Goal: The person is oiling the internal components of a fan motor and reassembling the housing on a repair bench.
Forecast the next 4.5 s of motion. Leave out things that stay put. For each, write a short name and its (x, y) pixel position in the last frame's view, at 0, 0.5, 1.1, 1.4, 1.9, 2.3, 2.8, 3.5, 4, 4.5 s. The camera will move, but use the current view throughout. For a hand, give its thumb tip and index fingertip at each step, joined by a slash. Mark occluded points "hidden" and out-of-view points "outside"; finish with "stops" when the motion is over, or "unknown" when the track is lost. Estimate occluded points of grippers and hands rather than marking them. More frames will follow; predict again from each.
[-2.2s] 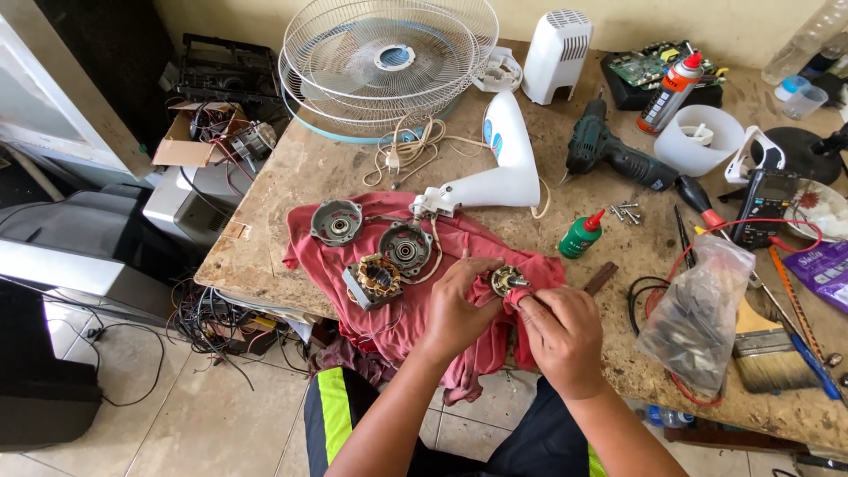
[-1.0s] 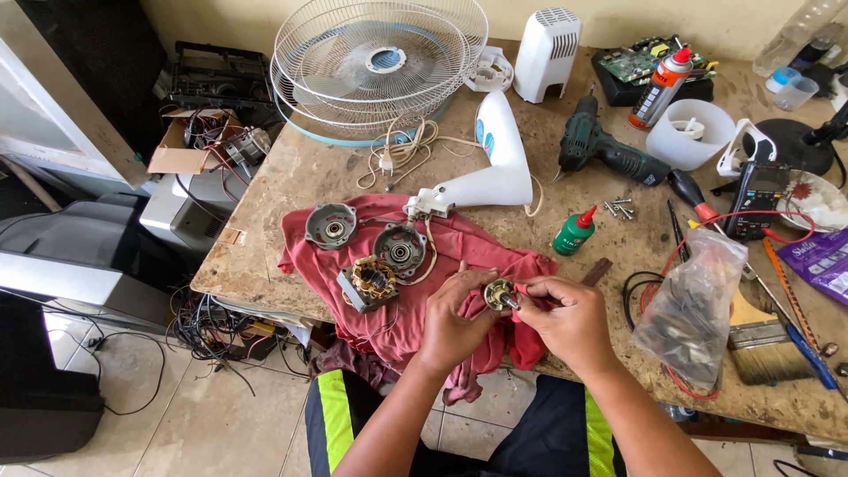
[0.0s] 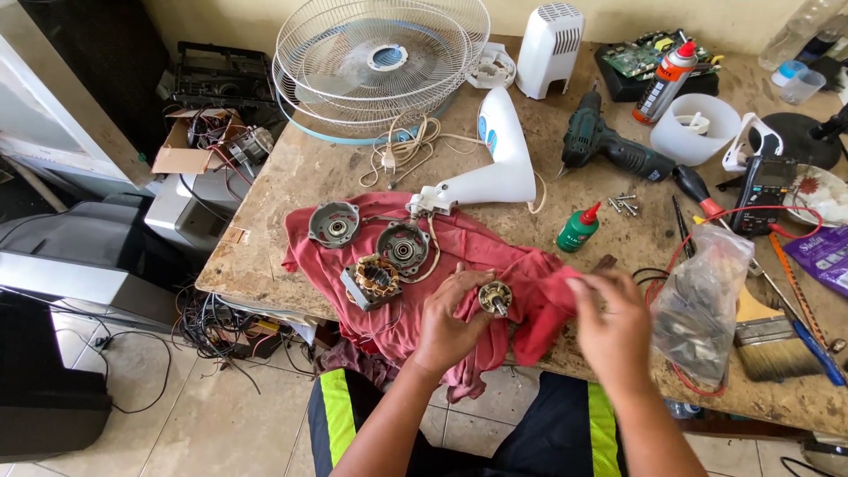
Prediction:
metal rotor with shaft: (494, 297) (504, 302) (510, 301) (506, 297) (504, 293) (507, 295) (510, 288) (508, 287) (482, 265) (501, 279)
left hand: (507, 312)/(492, 279) (512, 313)/(503, 286) (516, 314)/(510, 286) (516, 312)/(506, 283) (512, 311)/(505, 274) (519, 313)/(510, 270) (524, 307)/(508, 269) (509, 307)/(509, 267) (493, 288)/(478, 243) (511, 304)/(504, 258)
right hand: (573, 281)/(575, 283) (560, 327)/(562, 297) (528, 320)/(534, 304) (526, 313)/(533, 303) (554, 278)/(548, 273) (529, 298)/(533, 283) (532, 285)/(533, 282) (520, 286)/(519, 274) (536, 269)/(531, 259) (521, 292)/(527, 279)

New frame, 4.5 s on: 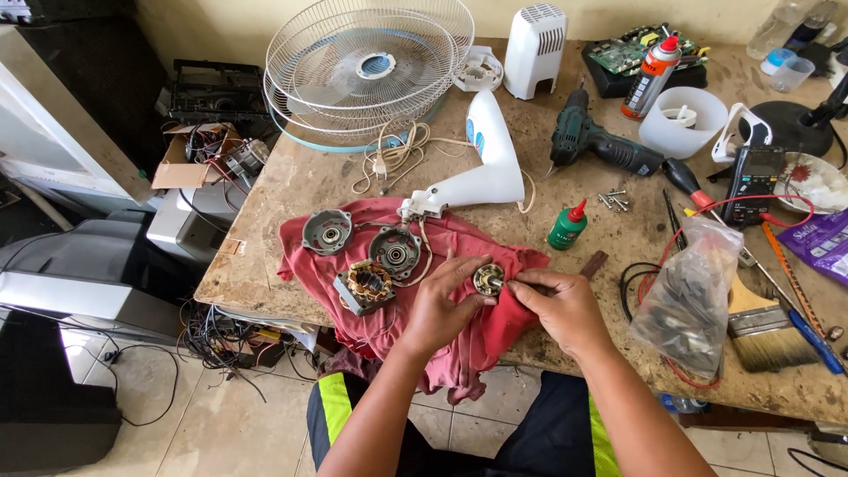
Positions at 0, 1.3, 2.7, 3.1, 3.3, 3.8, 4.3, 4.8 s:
metal rotor with shaft: (488, 278) (494, 290) (499, 301) (498, 298) (505, 297) (509, 304) (508, 312) (496, 288)
left hand: (498, 303)/(489, 257) (508, 310)/(499, 269) (514, 321)/(502, 279) (505, 316)/(497, 279) (502, 313)/(503, 276) (519, 325)/(512, 287) (504, 310)/(517, 299) (506, 300)/(517, 289)
right hand: (510, 290)/(515, 277) (518, 299)/(524, 286) (519, 294)/(527, 291) (538, 286)/(532, 280) (530, 300)/(528, 286) (518, 311)/(527, 303) (531, 309)/(531, 298) (518, 323)/(523, 313)

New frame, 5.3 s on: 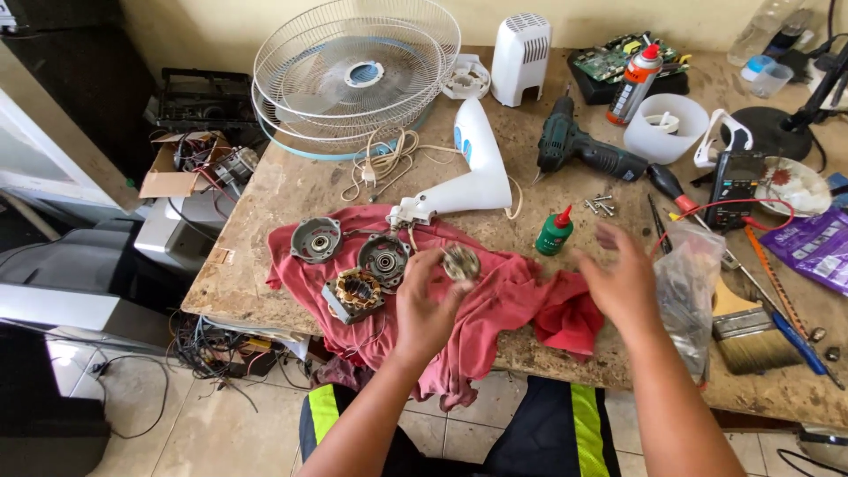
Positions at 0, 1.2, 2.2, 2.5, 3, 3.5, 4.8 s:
metal rotor with shaft: (460, 262) (462, 283) (464, 286) (463, 286) (464, 287) (465, 288) (481, 312)
green oil bottle with red nozzle: (554, 233) (519, 267) (516, 269) (519, 269) (516, 269) (515, 268) (514, 258)
left hand: (473, 285)/(448, 248) (462, 272)/(463, 286) (461, 273)/(462, 289) (461, 273)/(463, 289) (460, 274)/(462, 290) (462, 276)/(463, 291) (488, 309)/(478, 307)
right hand: (573, 259)/(599, 228) (535, 272)/(515, 252) (531, 274)/(509, 257) (535, 273)/(514, 257) (529, 271)/(509, 257) (527, 270)/(508, 257) (526, 267)/(509, 248)

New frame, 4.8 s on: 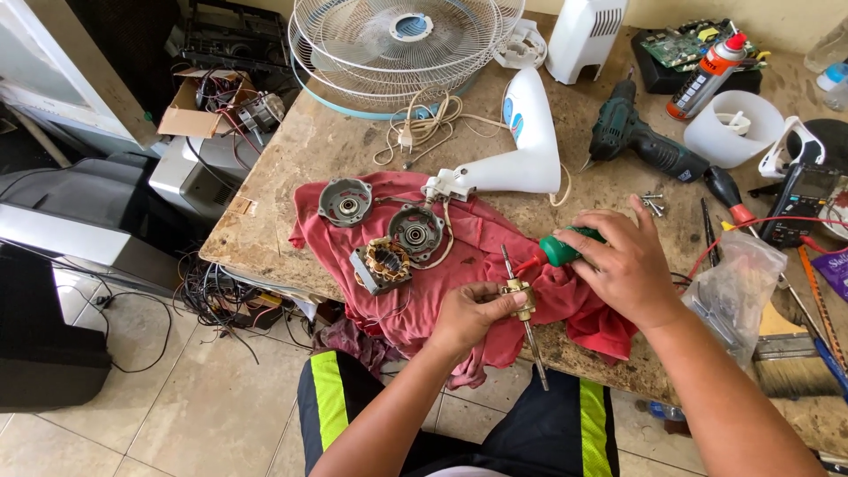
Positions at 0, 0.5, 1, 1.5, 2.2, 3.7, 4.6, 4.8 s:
metal rotor with shaft: (519, 299) (520, 300) (520, 300) (506, 291) (514, 280) (548, 228) (441, 226) (423, 226)
green oil bottle with red nozzle: (562, 248) (564, 248) (560, 254) (672, 201) (652, 204) (641, 201) stops
left hand: (530, 298)/(514, 293) (532, 299)/(515, 294) (525, 296)/(516, 294) (493, 286)/(504, 284) (507, 267)/(508, 272) (381, 212)/(373, 244) (377, 255)/(382, 222) (372, 257)/(381, 222)
right hand: (572, 258)/(560, 236) (573, 253)/(561, 239) (566, 270)/(556, 242) (653, 205)/(677, 194) (634, 209)/(665, 199) (575, 243)/(579, 248) (465, 255)/(478, 248) (453, 259)/(469, 234)

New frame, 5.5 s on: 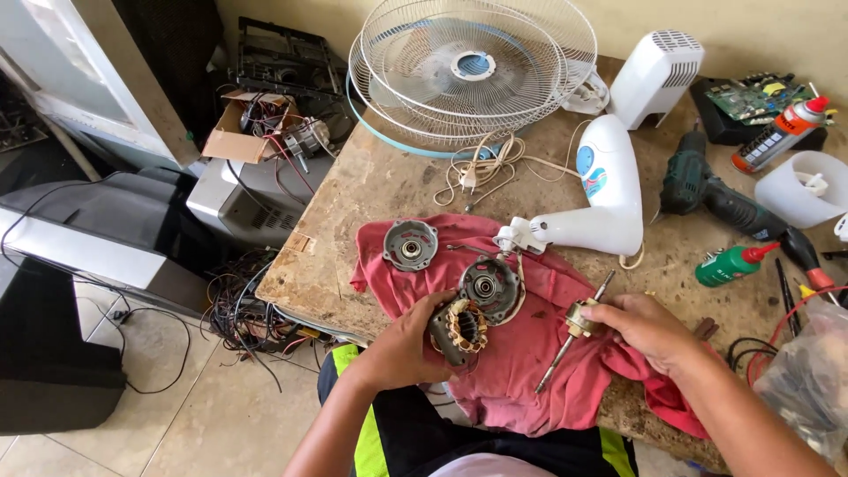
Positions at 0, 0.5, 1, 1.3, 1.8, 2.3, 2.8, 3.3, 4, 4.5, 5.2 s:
metal rotor with shaft: (583, 318) (558, 313) (536, 323) stops
motor stator with copper windings: (458, 330) (457, 328) (477, 289) (482, 283) (486, 279) (501, 287) (526, 284) stops
grey metal motor end cap: (490, 288) (490, 288) (480, 270) (483, 290) (485, 288) (485, 286) (504, 280) stops
white plastic fan stand: (607, 212) (607, 212) (607, 212) (607, 212) (607, 212) (609, 207) (615, 206) (617, 204) (614, 199) stops
left hand: (450, 377)/(453, 291) (459, 363)/(449, 291) (492, 331)/(453, 284) (495, 329)/(452, 275) (488, 329)/(440, 269) (469, 324)/(444, 255) (485, 285)/(484, 266) (491, 284)/(502, 267) stops
right hand: (584, 312)/(577, 323) (556, 314)/(567, 296) (497, 312)/(493, 284) (510, 268)/(504, 263) (493, 256)/(504, 249) (496, 318)/(511, 257) (515, 317)/(538, 253) (520, 315)/(544, 249) (512, 316)/(535, 253) (519, 316)/(542, 252) (520, 316)/(538, 252)

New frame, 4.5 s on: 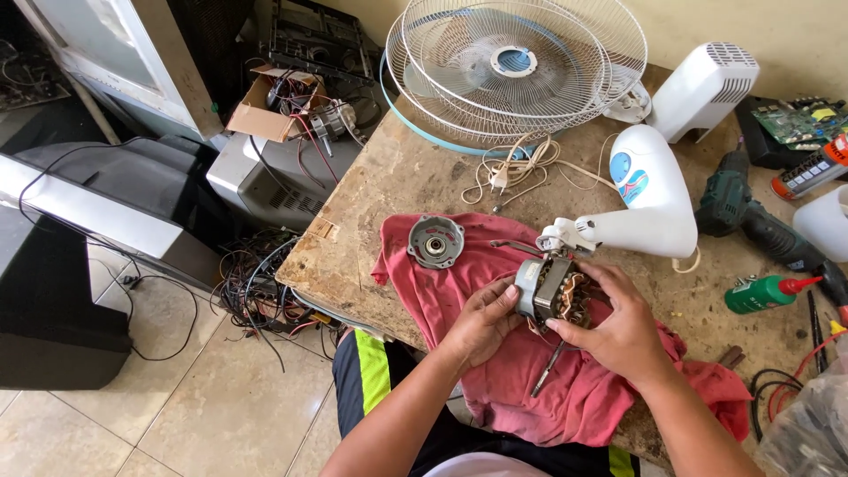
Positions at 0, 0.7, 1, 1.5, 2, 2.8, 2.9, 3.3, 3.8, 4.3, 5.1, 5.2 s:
motor stator with copper windings: (559, 291) (559, 291) (560, 290) (566, 291) (567, 295) (567, 307) (566, 306) (562, 300) (546, 285) (534, 292) (547, 293) (545, 293)
white plastic fan stand: (656, 212) (655, 211) (657, 208) (672, 210) (681, 214) (673, 216) (673, 216) (670, 215) (672, 216) (669, 222) stops
left hand: (515, 286)/(528, 274) (518, 289)/(530, 278) (519, 290)/(531, 279) (523, 289)/(534, 274) (521, 296)/(534, 280) (526, 293)/(534, 281) (526, 292)/(535, 282) (522, 282)/(537, 281) (501, 277)/(531, 274) (498, 280)/(535, 276) (498, 271)/(538, 278) (498, 269)/(538, 276)
right hand: (551, 327)/(581, 264) (552, 327)/(576, 264) (558, 328)/(580, 261) (558, 329)/(581, 261) (563, 329)/(579, 265) (558, 343)/(584, 276) (561, 343)/(587, 274) (556, 338)/(578, 274) (571, 354)/(569, 339) (533, 381)/(522, 360) (540, 326)/(555, 265) (539, 326)/(553, 264)

